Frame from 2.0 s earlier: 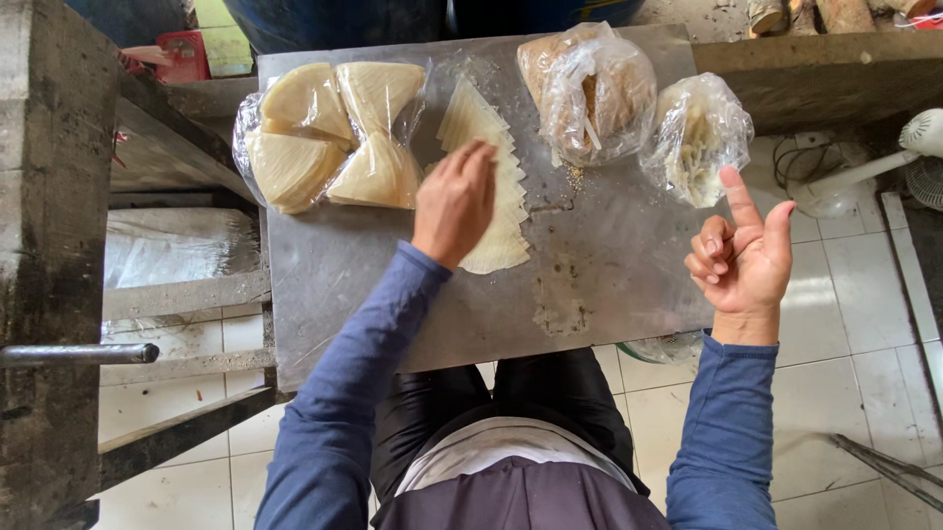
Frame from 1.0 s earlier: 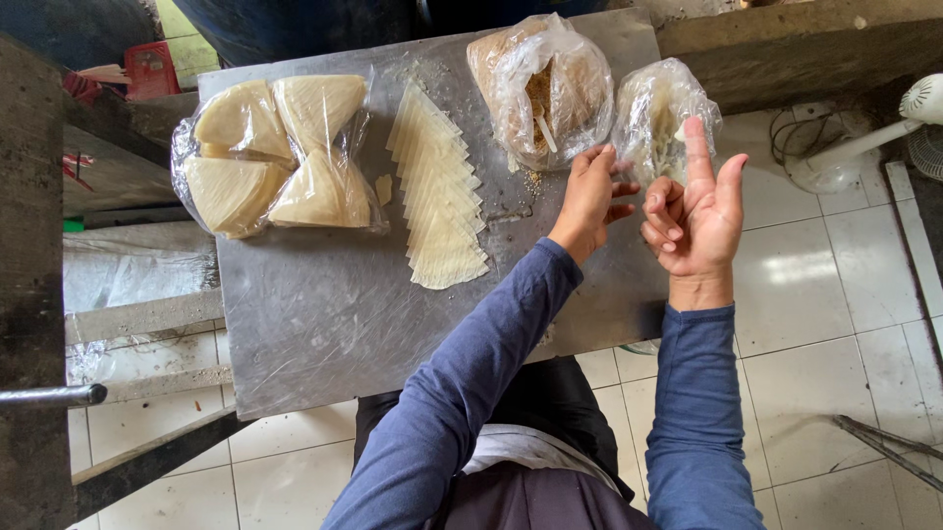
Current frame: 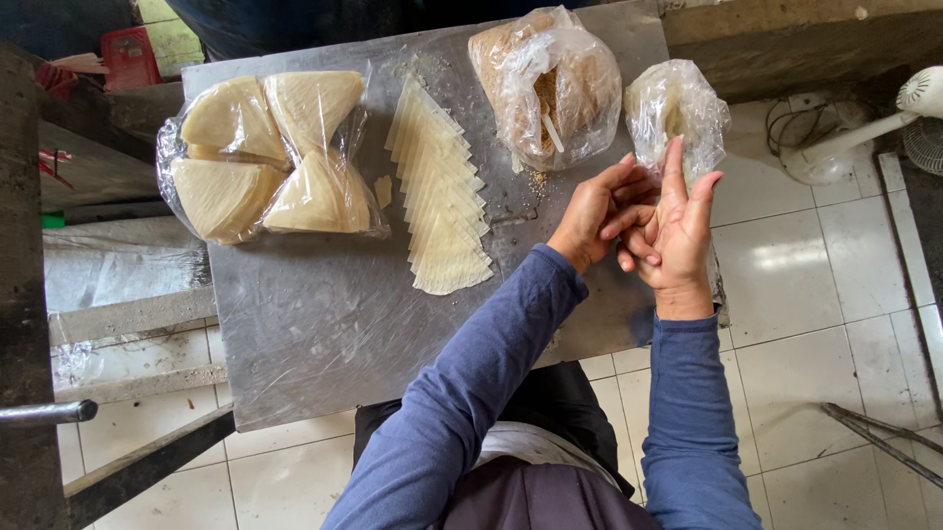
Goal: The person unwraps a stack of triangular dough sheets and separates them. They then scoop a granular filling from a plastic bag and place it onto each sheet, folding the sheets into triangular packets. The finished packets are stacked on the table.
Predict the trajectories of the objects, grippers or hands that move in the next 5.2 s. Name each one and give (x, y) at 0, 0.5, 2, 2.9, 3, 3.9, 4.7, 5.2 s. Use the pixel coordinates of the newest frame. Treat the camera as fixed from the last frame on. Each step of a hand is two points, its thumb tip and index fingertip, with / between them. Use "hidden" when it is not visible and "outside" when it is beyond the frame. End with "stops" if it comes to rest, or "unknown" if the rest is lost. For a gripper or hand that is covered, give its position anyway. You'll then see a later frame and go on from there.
left hand: (624, 155)/(651, 177) (631, 166)/(652, 176) (606, 149)/(651, 171) (557, 227)/(560, 204) (470, 246)/(473, 221) (412, 289)/(395, 289) (404, 236)/(398, 230) (402, 233)/(395, 230)
right hand: (728, 178)/(669, 141) (712, 187)/(670, 150) (656, 218)/(678, 158) (589, 263)/(607, 228) (530, 289)/(536, 252) (547, 148)/(559, 117) (552, 33)/(562, 17) (565, 6)/outside

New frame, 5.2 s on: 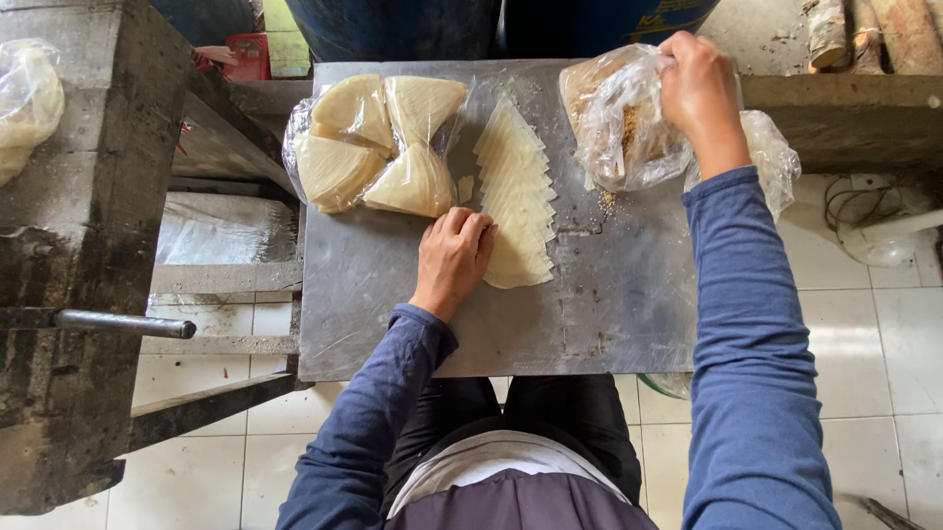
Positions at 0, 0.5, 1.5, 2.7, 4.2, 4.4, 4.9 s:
small white plastic spoon: (619, 162) (624, 159) (636, 151) (648, 160) (529, 266) (624, 175) (625, 162)
left hand: (492, 227)/(486, 224) (498, 249)/(473, 252) (497, 260)/(483, 256) (482, 272)/(469, 265) stops
right hand: (665, 59)/(664, 48) (625, 164)/(637, 152) (644, 155)/(644, 149) (664, 171)/(664, 167) (557, 265)/(544, 258) (640, 192)/(640, 186) (555, 267)/(550, 250)

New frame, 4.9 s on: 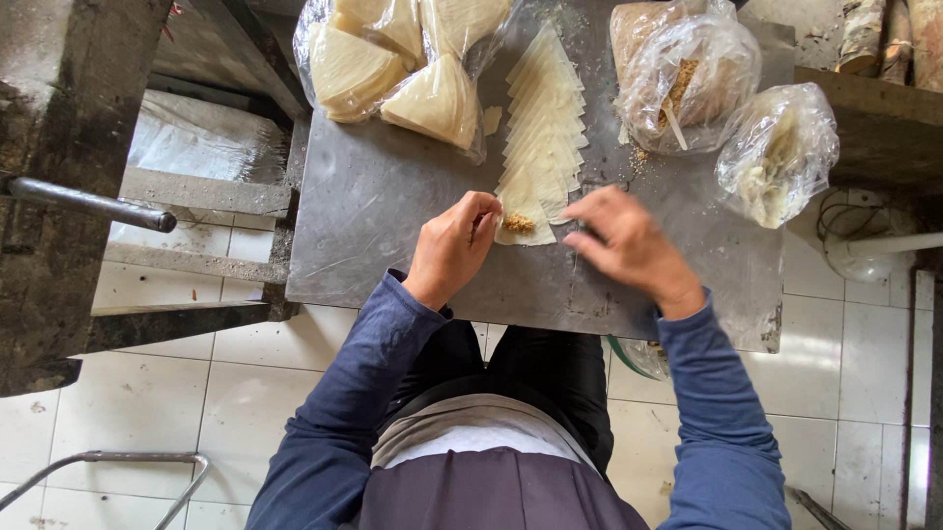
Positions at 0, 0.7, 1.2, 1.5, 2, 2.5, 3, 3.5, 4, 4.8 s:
thin triangular dough sheet: (525, 222) (521, 221) (523, 219) (524, 211) (523, 206) (523, 203) (524, 208) (525, 205) (530, 204) (530, 197)
left hand: (497, 214)/(492, 207) (503, 227)/(503, 215) (508, 233)/(509, 221) (510, 236)/(512, 224) (511, 243)/(517, 222) (512, 242)/(515, 219) (513, 228)/(512, 216) (514, 222)/(514, 210) (517, 222)/(511, 214) (517, 207)/(513, 198)
right hand: (577, 230)/(575, 210) (549, 228)/(541, 216) (538, 230)/(531, 210) (533, 237)/(531, 213) (532, 247)/(527, 221) (532, 241)/(524, 220) (536, 222)/(529, 209) (540, 230)/(530, 217) (534, 227)/(534, 209) (536, 215)/(536, 201)

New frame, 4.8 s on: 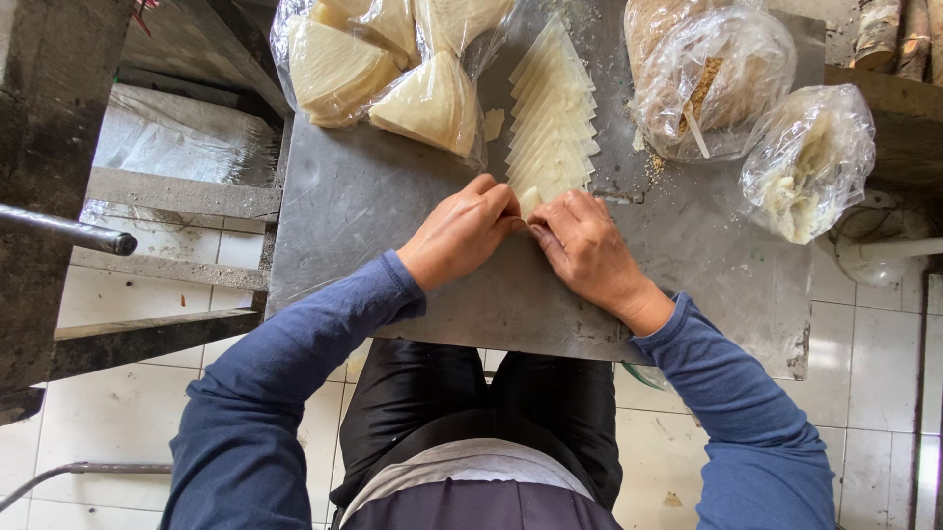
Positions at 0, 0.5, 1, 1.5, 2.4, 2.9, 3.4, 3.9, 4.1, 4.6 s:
thin triangular dough sheet: (528, 212) (525, 207) (524, 193) (527, 180) hidden hidden hidden hidden hidden hidden
thin triangular dough sheet: hidden hidden hidden hidden (552, 212) (552, 212) (552, 212) (563, 167) (595, 135) (536, 190)
left hand: (515, 223)/(510, 213) (511, 215)/(506, 207) (505, 206)/(515, 185) (508, 217)/(499, 184) (511, 217)/(499, 207) (518, 213)/(506, 204) (516, 202)/(501, 195) (512, 206)/(507, 196) (512, 209)/(508, 196) (509, 201)/(509, 182)
right hand: (535, 231)/(535, 218) (532, 225)/(532, 211) (540, 222)/(532, 190) (533, 200)/(538, 158) (777, 363)/(785, 363) (818, 357)/(843, 362) (529, 261)/(547, 215) (574, 156)/(574, 155) (613, 116)/(611, 118) (555, 213)/(549, 195)

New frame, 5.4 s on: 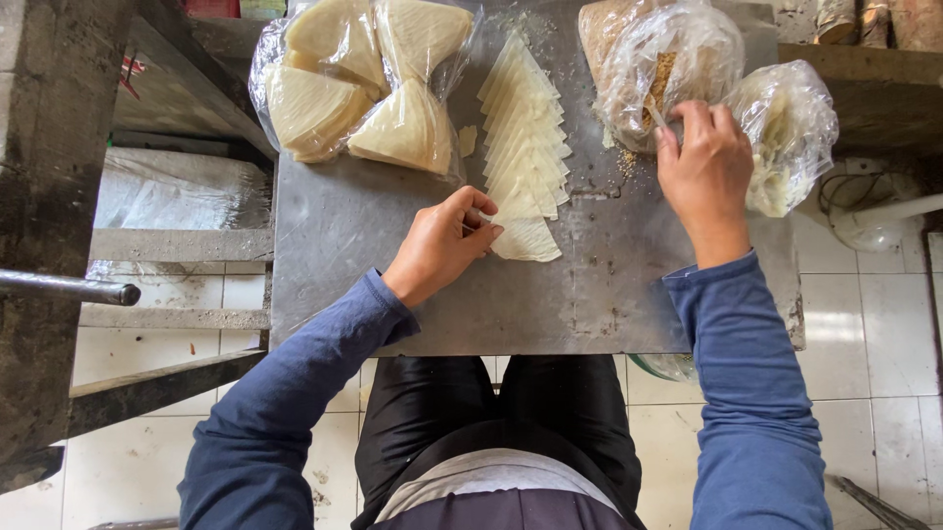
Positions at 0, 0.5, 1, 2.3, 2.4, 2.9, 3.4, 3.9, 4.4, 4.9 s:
small white plastic spoon: (657, 118) (678, 90) (656, 112) (530, 227) (529, 231) (540, 231) (645, 154) (657, 117) stops
left hand: (498, 230)/(489, 213) (494, 231)/(483, 210) (489, 232)/(482, 212) (487, 238)/(477, 220) (487, 238)/(478, 219) (486, 238)/(481, 220) (489, 230)/(483, 216) (495, 240)/(498, 220) (499, 246)/(503, 234) (502, 251)/(504, 232)
right hand: (655, 130)/(671, 115) (697, 100)/(696, 95) (669, 113)/(668, 112) (552, 235)/(555, 229) (551, 239)/(551, 233) (578, 240)/(562, 235) (666, 172)/(667, 172) (630, 193)/(636, 156) (558, 253)/(550, 241) (533, 250)/(521, 236)

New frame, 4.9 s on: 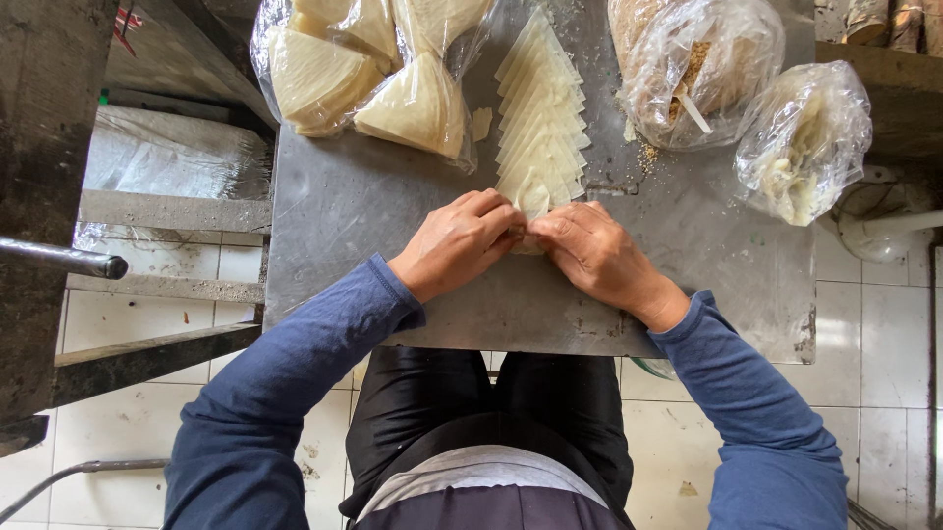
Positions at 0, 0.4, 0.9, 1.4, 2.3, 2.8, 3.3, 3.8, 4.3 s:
thin triangular dough sheet: (529, 222) (531, 222) (531, 220) (530, 223) (531, 218) (524, 214) (534, 210) (530, 207) (528, 202)
left hand: (513, 243)/(517, 223) (508, 250)/(522, 233) (512, 249)/(521, 231) (519, 250)/(519, 230) (517, 222)/(520, 211) (521, 212)/(511, 199) (517, 218)/(511, 211) (518, 207)/(508, 197) (520, 203)/(509, 195)
right hand: (546, 244)/(535, 229) (543, 249)/(536, 232) (537, 268)/(534, 237) (534, 264)/(535, 234) (545, 222)/(539, 210) (541, 227)/(537, 213) (536, 223)/(537, 207) (535, 214)/(535, 200) (536, 204)/(532, 193)

